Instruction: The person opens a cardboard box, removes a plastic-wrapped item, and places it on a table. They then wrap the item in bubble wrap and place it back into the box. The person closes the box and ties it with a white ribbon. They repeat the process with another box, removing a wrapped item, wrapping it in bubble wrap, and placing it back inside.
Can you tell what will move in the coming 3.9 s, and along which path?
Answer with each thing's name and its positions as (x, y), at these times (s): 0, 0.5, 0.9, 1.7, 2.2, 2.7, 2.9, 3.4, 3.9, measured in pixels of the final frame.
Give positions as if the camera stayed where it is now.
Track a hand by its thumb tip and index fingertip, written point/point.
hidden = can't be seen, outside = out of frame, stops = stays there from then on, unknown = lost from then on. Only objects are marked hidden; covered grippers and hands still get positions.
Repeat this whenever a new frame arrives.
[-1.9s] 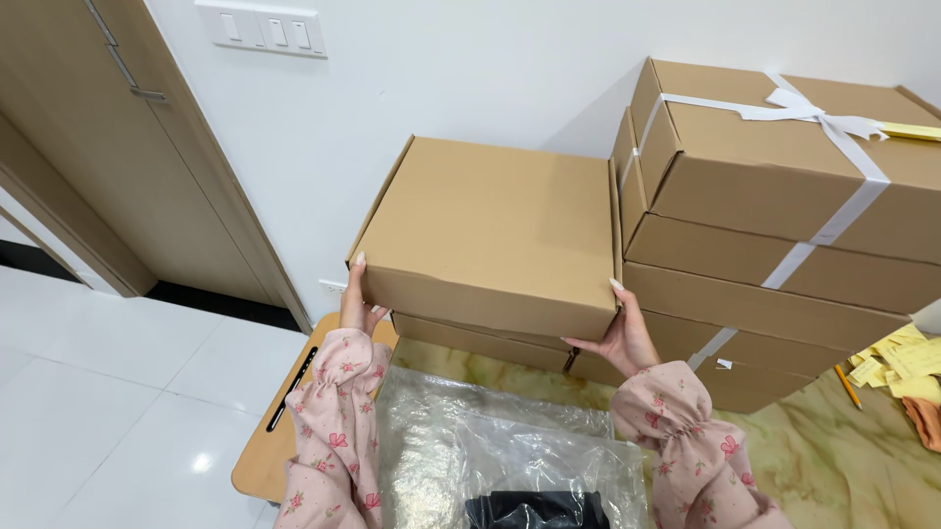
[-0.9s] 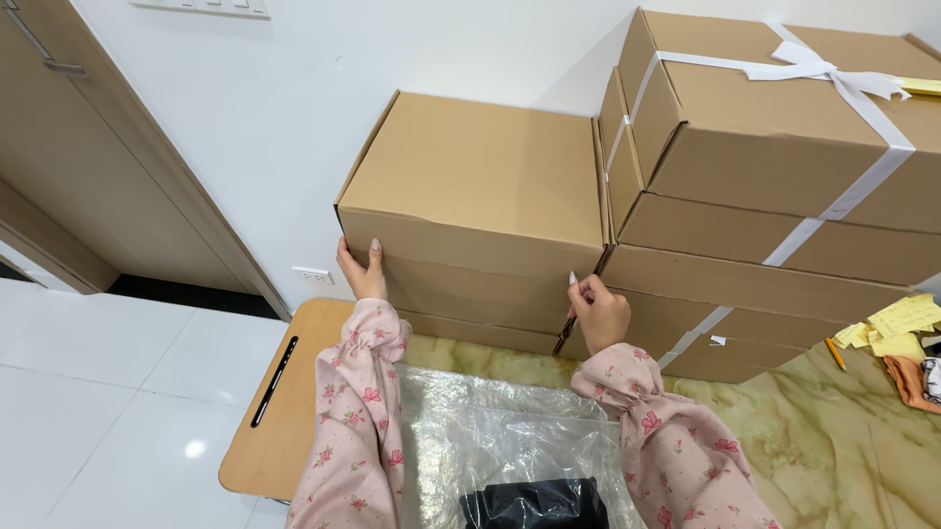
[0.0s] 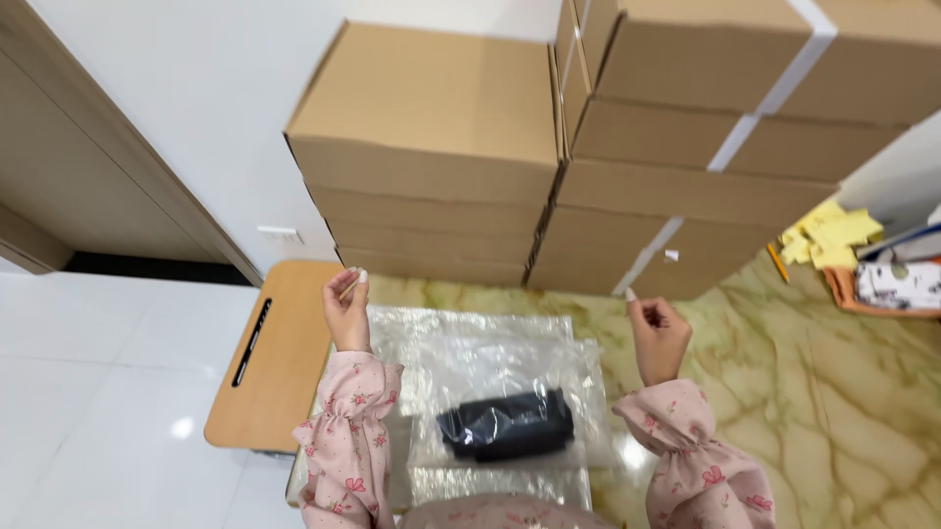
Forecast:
clear plastic zip bag: (509, 403) (509, 403) (518, 401) (799, 345) outside outside outside outside outside
rolled black garment: (506, 425) (506, 425) (512, 427) (752, 367) (879, 365) (865, 372) (883, 383) (852, 390) (854, 402)
left hand: (366, 275)/(347, 272) (445, 379)/(421, 379) (449, 384)/(402, 388) (634, 340)/(626, 337) (682, 332)/(679, 327) (694, 309)/(700, 295) (791, 332)/(816, 299) (917, 387)/(896, 379) (768, 343)/(772, 336)
right hand: (634, 300)/(633, 309) (618, 397)/(627, 398) (578, 393)/(605, 395) (800, 366)/(799, 362) (915, 366)/(897, 360) (875, 363)/(885, 353) (919, 342)/(914, 336) (913, 378)/(903, 382) outside/(934, 382)

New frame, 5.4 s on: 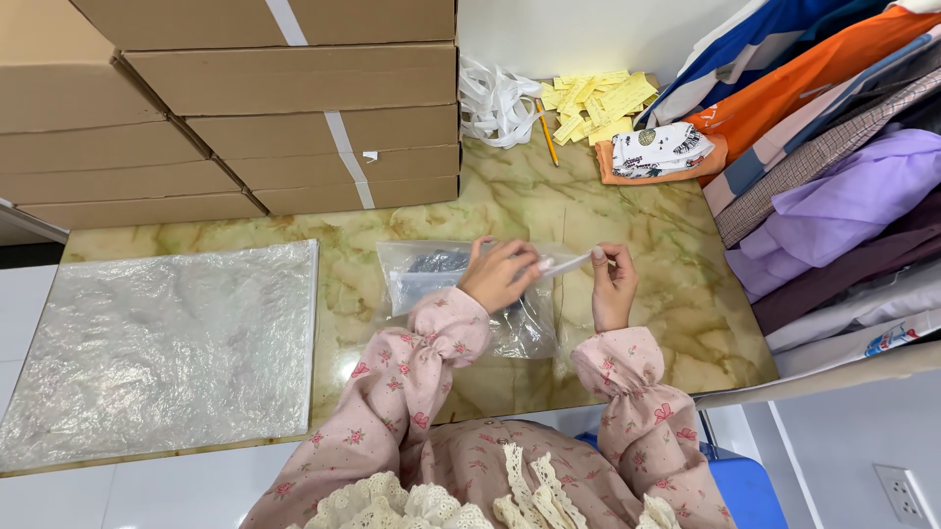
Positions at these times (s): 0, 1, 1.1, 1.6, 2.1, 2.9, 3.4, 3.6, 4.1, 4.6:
clear plastic zip bag: (470, 294) (489, 278) (487, 282) (483, 282) (479, 294) (484, 271) (522, 256) (470, 236) (426, 252) (422, 278)
rolled black garment: (448, 279) (459, 296) (459, 296) (459, 296) (456, 311) (447, 275) (484, 257) (545, 234) (610, 242) (476, 257)
left hand: (542, 268)/(532, 270) (436, 264)/(456, 221) (423, 258)/(444, 213) (415, 239)/(414, 204) (414, 271)/(406, 238) (372, 268)/(355, 274) (423, 268)/(423, 270) (351, 252)/(355, 259) (297, 267)/(293, 278) (357, 262)/(320, 243)
right hand: (598, 246)/(594, 251) (466, 264)/(456, 235) (470, 261)/(463, 222) (466, 256)/(472, 257) (472, 302)/(458, 261) (507, 301)/(513, 273) (518, 247)/(532, 247) (559, 237)/(593, 210) (619, 249)/(657, 228) (508, 273)/(549, 211)

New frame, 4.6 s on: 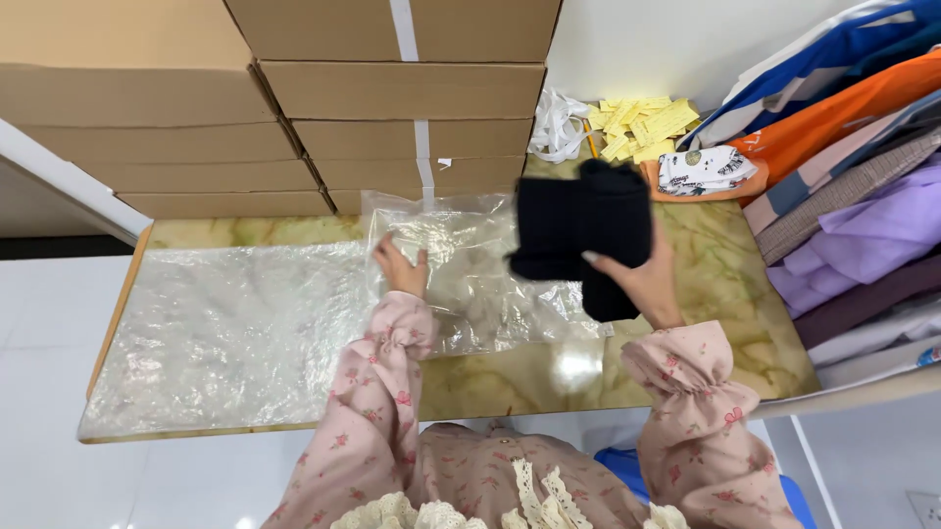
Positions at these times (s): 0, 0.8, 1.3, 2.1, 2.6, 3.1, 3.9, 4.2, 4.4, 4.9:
clear plastic zip bag: (478, 272) (460, 269) (460, 269) (460, 269) (460, 269) (460, 269) (460, 269) (473, 268) (482, 270) (493, 288)
rolled black garment: (585, 232) (495, 311) (502, 297) (694, 264) (698, 202) stops
left hand: (425, 251)/(394, 231) (473, 250)/(481, 245) (495, 253)/(525, 262) (626, 216)/(614, 219) (612, 215)/(612, 219) (603, 223)/(606, 225) (481, 286)/(474, 268) (389, 317)/(356, 303) (384, 325)/(379, 331) (384, 334)/(378, 344)
right hand: (591, 257)/(632, 203) (515, 299)/(542, 265) (494, 303)/(542, 264) (706, 289)/(686, 251) (701, 229)/(709, 188) (718, 228)/(717, 204) (539, 264)/(541, 239) (510, 296)/(512, 271) (516, 306)/(511, 286) (404, 343)/(394, 317)

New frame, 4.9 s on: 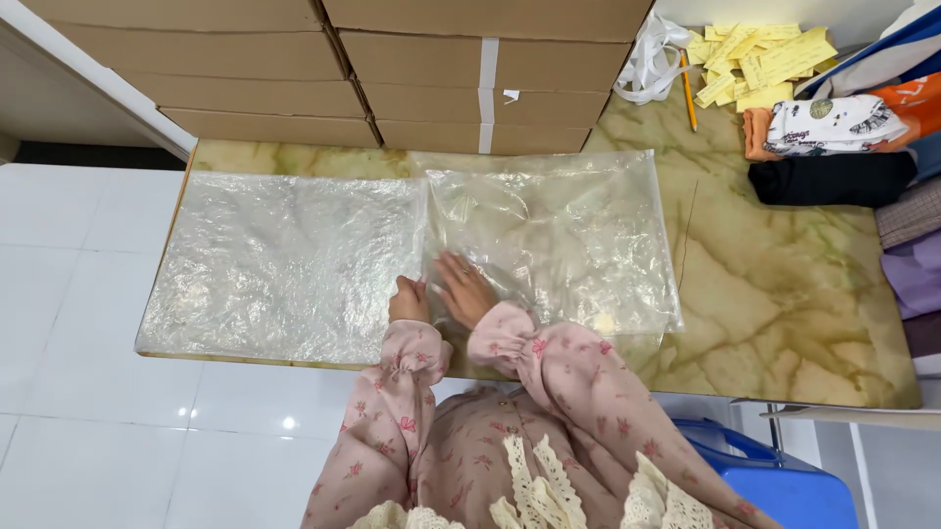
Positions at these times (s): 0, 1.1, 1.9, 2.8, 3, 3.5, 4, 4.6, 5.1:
left hand: (422, 280)/(415, 289) (421, 290)/(413, 298) (423, 310)/(429, 290) (550, 300)/(550, 268) (509, 281)/(500, 255) (475, 269)/(454, 249) (504, 278)/(485, 246) (484, 205)/(470, 176) (471, 195)/(459, 172)
right hand: (443, 292)/(436, 263) (649, 391)/(639, 367) (622, 323)/(644, 292) (628, 317)/(658, 289) (629, 316)/(655, 289) (490, 283)/(484, 255) (614, 252)/(645, 231) (617, 253)/(648, 230) (478, 221)/(470, 189)

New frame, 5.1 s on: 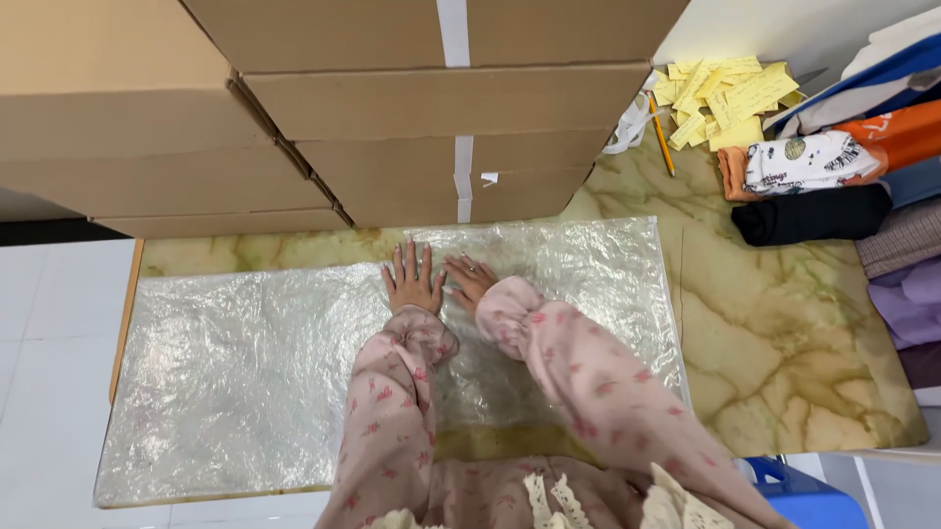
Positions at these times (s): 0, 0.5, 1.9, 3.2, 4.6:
clear plastic zip bag: (544, 316) (544, 316) (510, 397) (537, 419) (536, 382)
left hand: (445, 272)/(429, 247) (447, 276)/(431, 249) (385, 395)/(378, 394) (563, 300)/(569, 299) (483, 254)/(482, 242)
right hand: (455, 294)/(443, 263) (619, 256)/(635, 227) (642, 347)/(643, 340) (565, 307)/(580, 303) (641, 415)/(652, 401)

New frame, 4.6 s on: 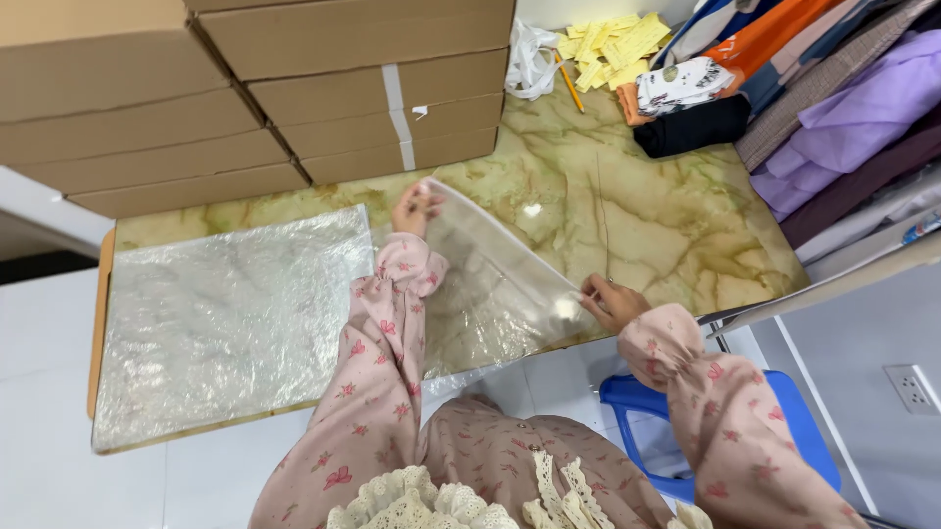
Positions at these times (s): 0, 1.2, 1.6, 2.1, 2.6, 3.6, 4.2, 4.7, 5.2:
clear plastic zip bag: (482, 287) (353, 304) (271, 318) (277, 317) (274, 316) (250, 316) stops
left hand: (423, 188)/(420, 178) (211, 333)/(200, 315) (127, 359)/(120, 337) (148, 361)/(141, 350) (158, 355)/(139, 348) (169, 384)/(148, 364) (172, 386)/(149, 366) (255, 351)/(239, 331) (202, 303)/(192, 282)
right hand: (576, 302)/(585, 292) (477, 283)/(479, 275) (403, 309)/(409, 302) (404, 319)/(410, 319) (402, 315)/(414, 310) (329, 337)/(333, 304) (234, 361)/(216, 332) (324, 298)/(327, 269) (339, 298)/(338, 272)

